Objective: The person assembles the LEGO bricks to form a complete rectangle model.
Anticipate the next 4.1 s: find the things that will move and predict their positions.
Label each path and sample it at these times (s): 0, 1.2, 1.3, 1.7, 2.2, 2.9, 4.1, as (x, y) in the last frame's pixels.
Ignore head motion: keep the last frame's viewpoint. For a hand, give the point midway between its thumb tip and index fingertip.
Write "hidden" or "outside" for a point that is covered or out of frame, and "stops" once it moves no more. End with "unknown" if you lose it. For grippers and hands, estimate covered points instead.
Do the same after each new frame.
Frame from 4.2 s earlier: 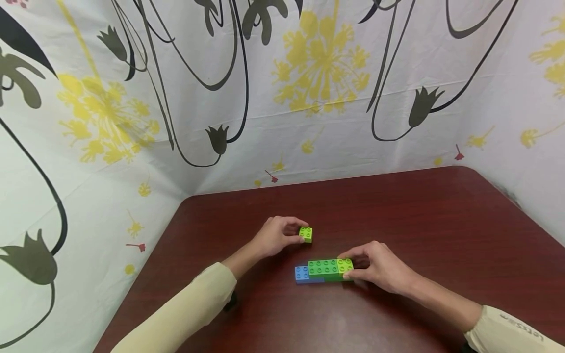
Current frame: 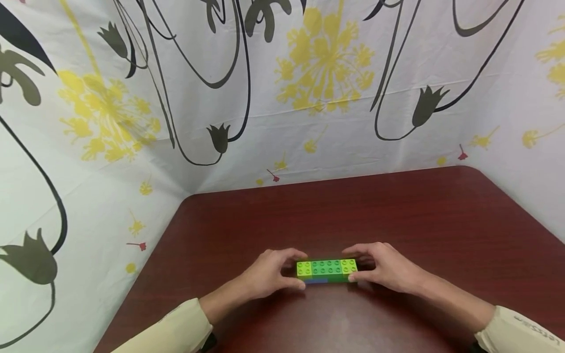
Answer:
small lime green square brick: (304, 269) (304, 269) (304, 269) (305, 264) (305, 254) (305, 243) (305, 237)
green and blue brick assembly: (328, 271) (328, 271) (328, 271) (328, 267) (327, 258) (326, 248) (326, 244)
left hand: (312, 271) (308, 268) (309, 268) (311, 264) (310, 254) (307, 243) (309, 242)
right hand: (349, 265) (352, 268) (351, 267) (352, 263) (355, 253) (355, 248) (352, 243)

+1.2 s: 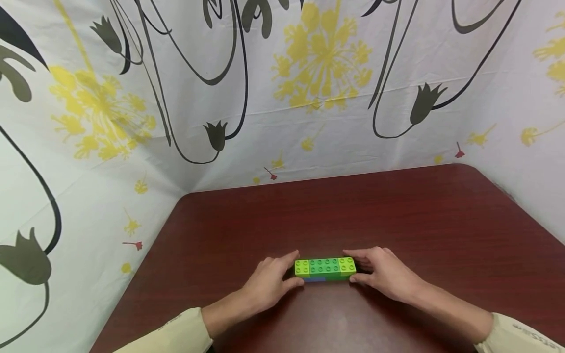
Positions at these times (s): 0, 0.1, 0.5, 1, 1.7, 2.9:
small lime green square brick: (302, 268) (302, 268) (303, 263) (303, 252) (303, 241) (303, 236)
green and blue brick assembly: (326, 270) (326, 270) (326, 266) (326, 257) (325, 246) (324, 242)
left hand: (306, 266) (307, 266) (309, 262) (308, 252) (305, 242) (307, 240)
right hand: (350, 266) (350, 266) (350, 261) (353, 251) (353, 246) (350, 241)

